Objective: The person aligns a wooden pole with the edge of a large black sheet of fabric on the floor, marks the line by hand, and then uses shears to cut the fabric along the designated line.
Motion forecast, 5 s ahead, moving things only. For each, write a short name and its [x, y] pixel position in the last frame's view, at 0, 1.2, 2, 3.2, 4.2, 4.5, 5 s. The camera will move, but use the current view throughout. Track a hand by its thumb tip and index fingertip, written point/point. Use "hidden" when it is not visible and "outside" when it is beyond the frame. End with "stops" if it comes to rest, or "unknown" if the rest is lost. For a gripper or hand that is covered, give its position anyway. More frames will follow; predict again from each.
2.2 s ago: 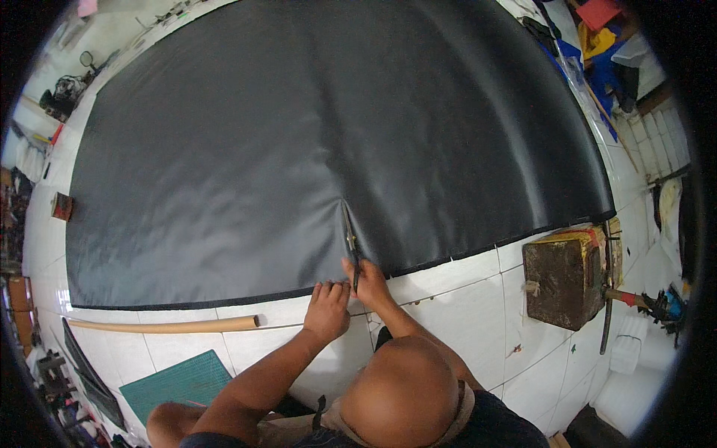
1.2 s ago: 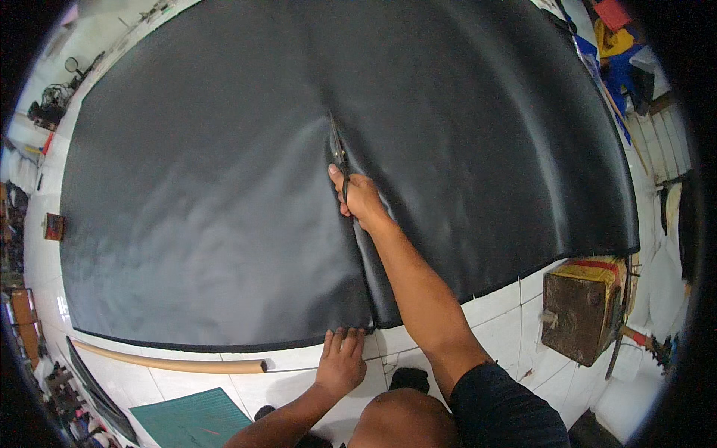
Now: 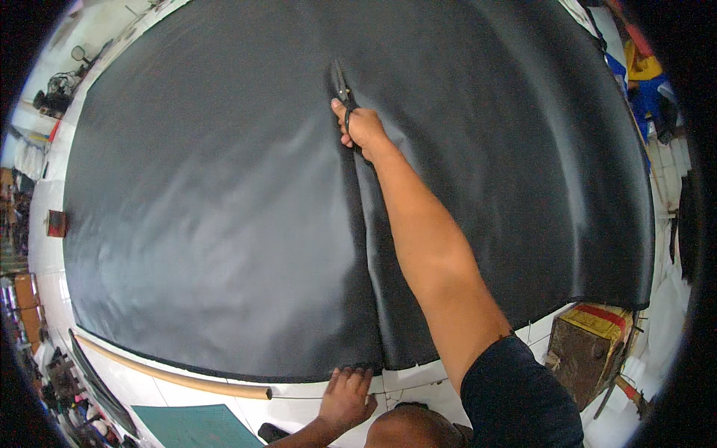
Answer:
black-handled metal shears: [344, 96] outside outside outside outside outside outside
left hand: [372, 397]/[366, 370] [359, 193]/[319, 159] [363, 204]/[325, 172] [301, 35]/[281, 25] [303, 42]/[283, 33] [305, 41]/[285, 33] [314, 34]/[292, 26]
right hand: [331, 100]/[340, 123] [329, 87]/[339, 110] [311, 14]/[322, 31] [310, 11]/[315, 25] outside outside [393, 58]/[409, 64]

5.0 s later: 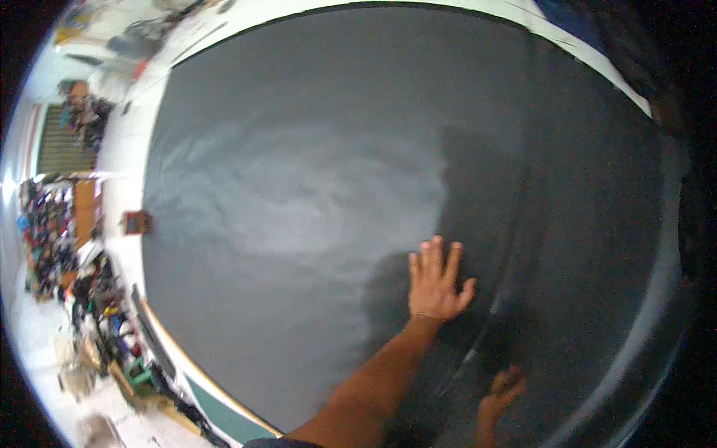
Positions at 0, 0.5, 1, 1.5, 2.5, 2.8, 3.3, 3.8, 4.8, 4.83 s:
black-handled metal shears: [542, 339] [488, 439] hidden outside outside stops
large black fabric sheet on a roll: [448, 202] [448, 202] [448, 202] [448, 202] outside outside hidden hidden hidden hidden
left hand: [470, 280]/[454, 242] [480, 288]/[461, 250] [321, 420]/[324, 404] [261, 423]/[259, 415] outside outside unknown
right hand: [504, 369]/[517, 362] [476, 429]/[488, 426] [450, 441]/[468, 441] outside outside outside unknown

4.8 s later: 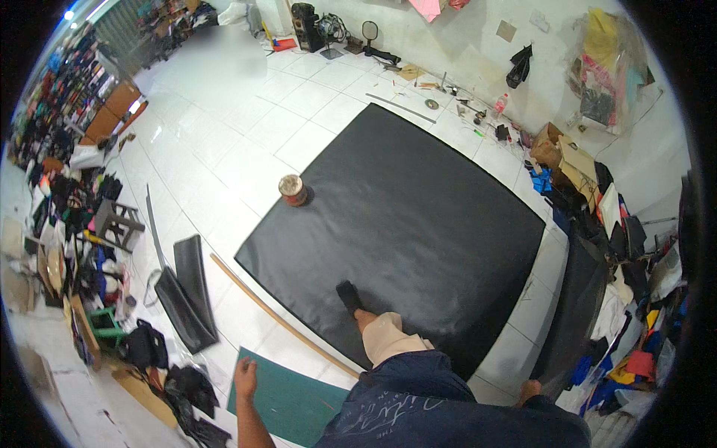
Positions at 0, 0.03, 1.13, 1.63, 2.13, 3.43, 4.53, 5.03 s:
large black fabric sheet on a roll: [574, 314] [584, 309] [468, 257] [419, 184] [358, 145] [354, 228] [374, 216] [358, 238]
round rusty can weight: [294, 190] [294, 190] [294, 190] [294, 190] [294, 190] [294, 190] [300, 190] [287, 175]
left hand: [253, 363]/[248, 358] [253, 356]/[249, 353] [179, 118]/[181, 118] [235, 105]/[233, 108] [306, 59]/[308, 59] [332, 168]/[337, 169] [340, 150]/[337, 152] [349, 153]/[347, 154]
right hand: [524, 392]/[527, 392] [528, 387]/[530, 387] [366, 234]/[372, 243] [304, 177]/[307, 184] [239, 148]/[241, 150] [278, 237]/[283, 241] [298, 183]/[300, 191] [284, 168]/[288, 174]

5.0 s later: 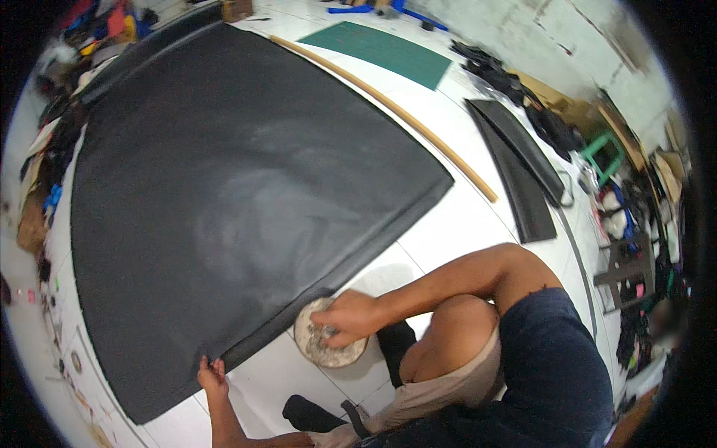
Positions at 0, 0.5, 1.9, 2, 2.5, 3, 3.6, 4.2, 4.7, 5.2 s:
large black fabric sheet on a roll: [241, 185] [258, 178] [252, 242] [244, 251] [180, 128] stops
round rusty can weight: [330, 332] [337, 365] [337, 365] [337, 365] [341, 363] [313, 307] [291, 285] stops
left hand: [201, 355]/[208, 358] [203, 362]/[210, 370] [185, 387]/[188, 389] [188, 389]/[193, 393] [244, 370]/[229, 355] [235, 368]/[225, 356] [240, 382]/[228, 369] [315, 337]/[293, 335] [221, 239]/[209, 252] outside
right hand: [330, 343]/[323, 323] [311, 332]/[314, 316] [434, 190]/[446, 181] [426, 193]/[438, 179] [357, 371]/[343, 362] [319, 316]/[315, 299] [288, 293]/[289, 274] [503, 368]/[487, 361] [575, 157]/[576, 172] [539, 93]/[539, 102]

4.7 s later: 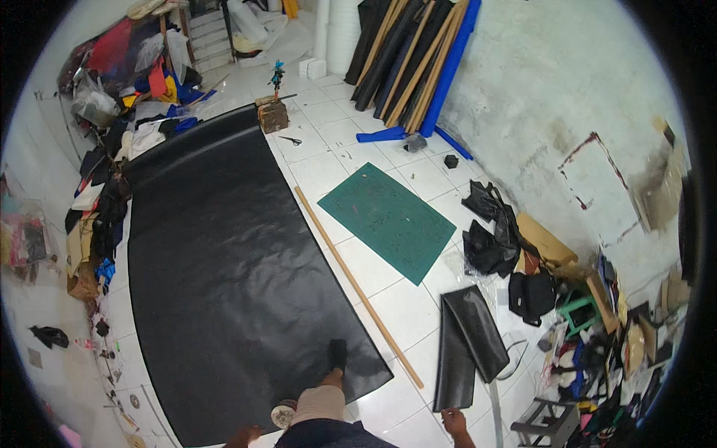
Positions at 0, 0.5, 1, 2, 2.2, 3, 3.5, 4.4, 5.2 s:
long tan pole: [356, 286] [356, 286] [356, 286] [356, 286] [356, 286] [356, 286] [356, 286] [322, 257] [276, 235]
left hand: [261, 424]/[255, 420] [292, 232]/[288, 237] [311, 277]/[310, 280] [318, 131]/[316, 137] [337, 105]/[339, 110] [296, 214]/[287, 222] [295, 208]/[286, 223] [300, 217]/[300, 219] [295, 232]/[298, 244]
right hand: [437, 413]/[439, 415] [446, 365]/[445, 367] [463, 182]/[465, 184] [311, 106]/[309, 110] [323, 87]/[326, 93] [247, 172]/[238, 170] [272, 178]/[264, 183] [280, 175]/[274, 179] [265, 178]/[259, 182]

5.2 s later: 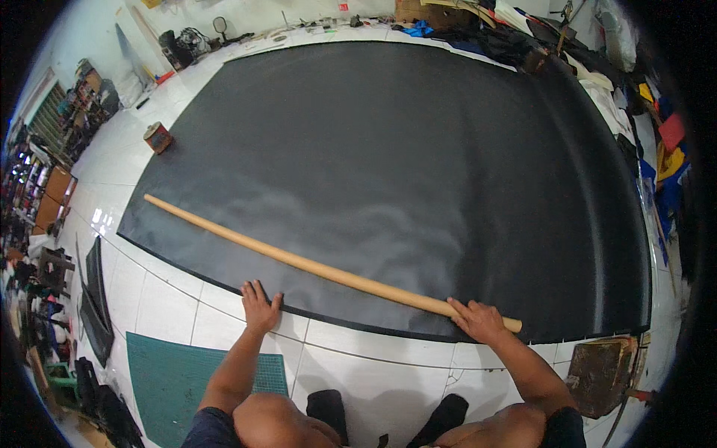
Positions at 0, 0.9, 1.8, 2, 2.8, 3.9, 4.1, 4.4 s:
black-handled metal shears: hidden hidden hidden hidden hidden [452, 390] [456, 380] [445, 374]
long tan pole: [314, 267] [516, 182] [242, 288] [243, 305] [241, 327] stops
left hand: [280, 296]/[255, 281] [258, 300]/[237, 291] [276, 315]/[279, 317] [294, 320]/[288, 320] [287, 294]/[287, 274] [437, 340]/[438, 336] [437, 341]/[437, 335] [441, 342]/[443, 334]
right hand: [456, 320]/[453, 299] [536, 294]/[540, 290] [376, 340]/[371, 314] [384, 361]/[377, 336] [515, 360]/[525, 354] [449, 413]/[446, 420] [445, 400]/[442, 409] [428, 391]/[428, 399]

